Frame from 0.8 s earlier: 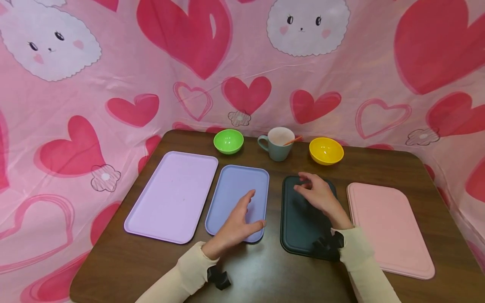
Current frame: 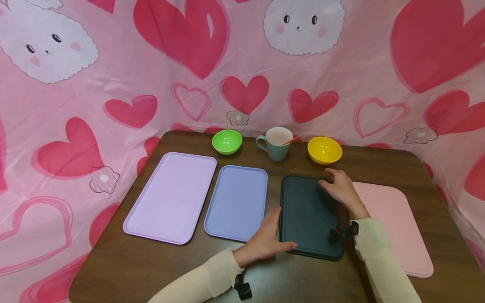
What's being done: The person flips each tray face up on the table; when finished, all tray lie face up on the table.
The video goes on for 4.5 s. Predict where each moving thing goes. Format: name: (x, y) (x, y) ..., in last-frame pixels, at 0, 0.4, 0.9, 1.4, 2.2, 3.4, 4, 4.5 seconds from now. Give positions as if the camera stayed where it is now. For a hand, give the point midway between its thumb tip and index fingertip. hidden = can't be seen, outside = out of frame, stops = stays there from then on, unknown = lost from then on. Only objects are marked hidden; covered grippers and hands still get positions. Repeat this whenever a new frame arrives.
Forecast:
left hand: (291, 226) (292, 231) (290, 235) (290, 237) (291, 240) (293, 230) (300, 226) (309, 229)

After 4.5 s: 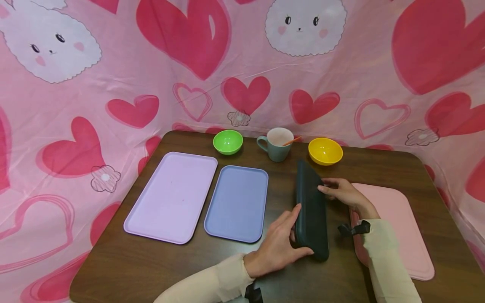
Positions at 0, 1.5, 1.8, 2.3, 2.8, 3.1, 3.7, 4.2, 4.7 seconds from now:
dark green tray: (311, 210) (321, 205) (323, 204) (325, 205) (319, 207) (320, 209) (319, 211) (321, 212) (324, 213)
left hand: (309, 229) (327, 237) (332, 238) (341, 243) (344, 248) (319, 220) (301, 211) (298, 211) (295, 212)
right hand: (323, 184) (320, 174) (324, 175) (334, 177) (337, 179) (339, 180) (342, 181) (347, 183) (351, 187)

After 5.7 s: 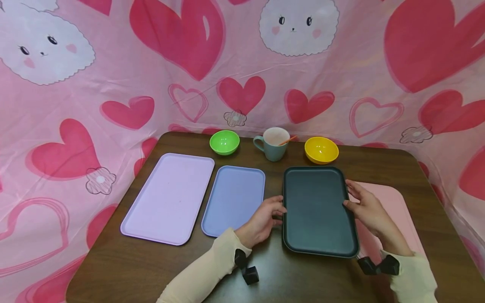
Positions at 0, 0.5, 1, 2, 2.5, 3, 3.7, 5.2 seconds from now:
dark green tray: (318, 210) (312, 210) (310, 210) (306, 212) stops
left hand: (285, 205) (283, 203) (283, 203) (285, 205) (283, 204) (285, 204) (330, 217) (359, 250)
right hand: (347, 192) (341, 196) (335, 197) (327, 202) (327, 202) (331, 201) (377, 191) (401, 188)

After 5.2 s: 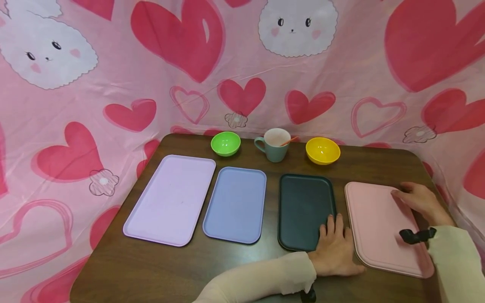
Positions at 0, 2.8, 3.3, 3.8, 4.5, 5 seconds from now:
pink tray: (386, 228) (390, 224) (393, 224) (393, 222) (392, 220) (391, 214)
left hand: (361, 251) (375, 238) (385, 236) (392, 239) (403, 242) (409, 243)

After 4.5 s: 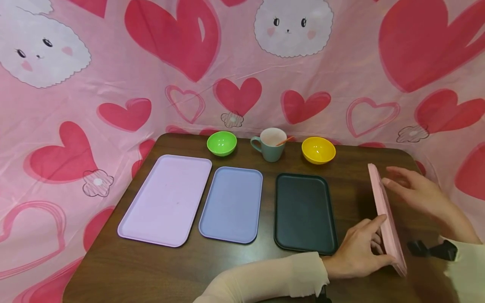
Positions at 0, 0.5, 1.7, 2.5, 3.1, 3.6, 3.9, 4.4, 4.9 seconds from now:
pink tray: (386, 219) (385, 213) (389, 214) (399, 219) (399, 220) (400, 218) (403, 217) (403, 214) (400, 217)
left hand: (397, 240) (402, 241) (407, 242) (385, 232) (382, 231) (376, 224) (373, 219) (370, 213) (375, 217)
right hand: (388, 177) (377, 183) (388, 184) (409, 185) (421, 189) (427, 188) (427, 184) (431, 186) (433, 199)

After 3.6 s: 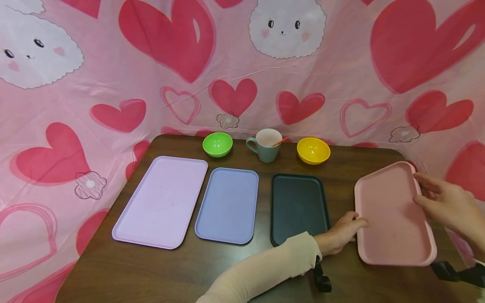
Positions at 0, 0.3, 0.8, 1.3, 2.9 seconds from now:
pink tray: (393, 216) (396, 215) (395, 212) (393, 215) (375, 218)
left hand: (370, 222) (367, 218) (364, 211) (369, 216) (368, 221)
right hand: (418, 187) (419, 182) (422, 184) (424, 197) unknown

